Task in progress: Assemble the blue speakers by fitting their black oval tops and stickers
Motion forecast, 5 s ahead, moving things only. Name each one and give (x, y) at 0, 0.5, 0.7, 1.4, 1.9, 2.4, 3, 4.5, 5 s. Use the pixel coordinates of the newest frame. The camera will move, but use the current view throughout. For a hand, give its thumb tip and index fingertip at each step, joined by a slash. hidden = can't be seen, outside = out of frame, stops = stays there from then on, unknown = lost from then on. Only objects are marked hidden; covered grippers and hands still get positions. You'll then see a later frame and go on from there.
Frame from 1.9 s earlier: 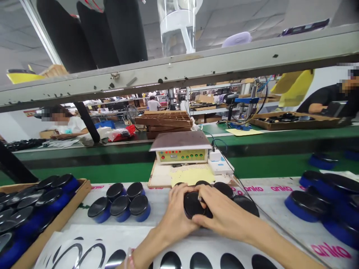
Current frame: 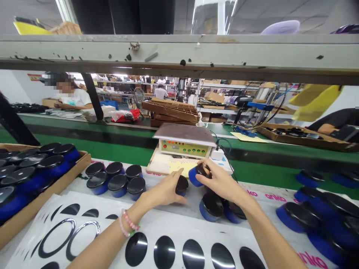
black USB cable: (233, 173) (238, 199) (230, 210) (228, 216) (233, 181) (234, 182) (219, 181) (193, 224) (193, 224)
blue speaker with black top: (200, 174) (210, 179) (209, 188) (212, 193) (201, 187) (195, 188) (196, 185) (156, 151) (156, 149)
left hand: (187, 202)/(186, 169) (214, 201)/(203, 160) (221, 211)/(199, 159) (227, 222)/(205, 166) (209, 203)/(205, 170) (204, 203)/(203, 177) (196, 195)/(204, 169) (167, 154)/(156, 134) (164, 154)/(153, 132)
right hand: (199, 176)/(197, 171) (220, 167)/(212, 169) (218, 170)/(204, 171) (218, 177)/(210, 180) (205, 177)/(202, 174) (199, 179)/(197, 175) (199, 187)/(201, 180) (189, 190)/(190, 196) (190, 163)/(190, 162)

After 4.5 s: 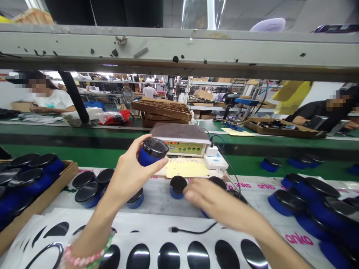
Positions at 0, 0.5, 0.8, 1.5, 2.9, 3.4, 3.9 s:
blue speaker with black top: (153, 152) (150, 151) (150, 150) (157, 154) (90, 133) outside hidden
left hand: (165, 156)/(151, 135) (162, 156)/(148, 133) (162, 156)/(149, 134) (168, 161)/(157, 138) (121, 154)/(64, 87) outside outside
right hand: (191, 190)/(191, 197) (187, 161)/(187, 160) stops

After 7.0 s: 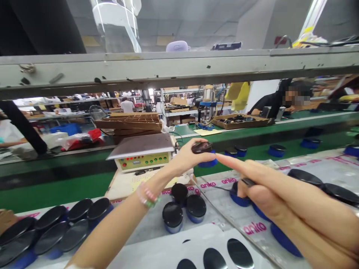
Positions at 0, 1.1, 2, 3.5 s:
black USB cable: (219, 188) (158, 180) (158, 210) (183, 171)
blue speaker with black top: (204, 153) (114, 212) (122, 206) (157, 205)
left hand: (213, 156)/(206, 143) (119, 224)/(119, 186) (116, 218)/(127, 220) (174, 239)/(168, 201)
right hand: (241, 197)/(221, 158) (149, 209)/(148, 216) (144, 207)/(144, 216) (170, 193)/(173, 189)

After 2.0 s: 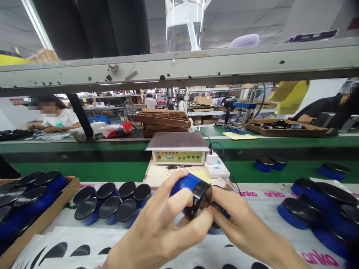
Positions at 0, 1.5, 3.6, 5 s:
black USB cable: (223, 209) (224, 174) (229, 177) hidden
blue speaker with black top: (192, 197) (198, 202) (148, 211) (148, 211)
left hand: (189, 207)/(207, 211) (218, 240)/(208, 201) (184, 213)/(185, 188) (281, 175)/(275, 164)
right hand: (206, 202)/(205, 211) (209, 193)/(211, 189) (236, 213)/(230, 202) unknown

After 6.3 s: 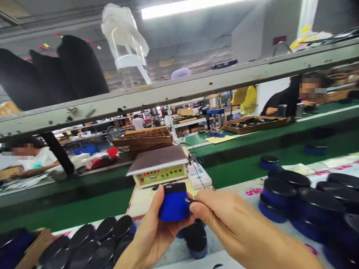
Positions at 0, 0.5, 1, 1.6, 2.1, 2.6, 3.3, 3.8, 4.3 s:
black USB cable: (199, 179) (184, 194) (181, 192) (181, 186) (177, 187) (200, 206) (215, 204) (206, 197) (218, 230)
blue speaker with black top: (174, 203) (136, 224) (139, 222) (143, 219) (135, 215) (140, 221) (172, 222) (170, 224) (168, 226)
left hand: (165, 184)/(182, 185) (156, 228)/(158, 198) (164, 242)/(148, 199) (156, 229)/(172, 236) (157, 230)/(152, 218) (147, 231)/(149, 200) (178, 232)/(176, 206) (184, 237)/(178, 208) (182, 232)/(175, 215)
right hand: (195, 204)/(199, 223) (180, 237)/(194, 254) (178, 227)/(185, 244) (178, 220)/(177, 230) (171, 222)/(175, 232) (200, 192)/(203, 200) (196, 246)/(190, 229) (206, 247)/(199, 237) (193, 211)/(194, 208)

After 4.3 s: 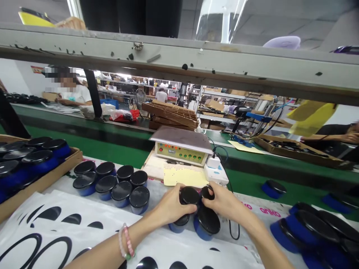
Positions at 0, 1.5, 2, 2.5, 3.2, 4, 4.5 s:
black USB cable: (231, 224) (222, 205) (220, 176) (221, 185) (224, 188) (234, 208) (232, 183)
blue speaker with black top: (189, 198) (202, 192) (196, 191) (160, 189) (162, 182) stops
blue speaker with black top: hidden hidden hidden hidden hidden (246, 164) (193, 192)
left hand: (195, 208)/(190, 191) (198, 205)/(202, 178) (186, 202)/(195, 172) (160, 211)/(167, 182) (188, 235)/(195, 195) (203, 194)/(205, 178) (190, 173)/(203, 181)
right hand: (208, 197)/(211, 195) (205, 181)/(198, 177) (201, 184)/(200, 179) (197, 207)/(196, 203) (199, 196)/(205, 196) (237, 161)/(245, 165) (224, 200)/(213, 204)

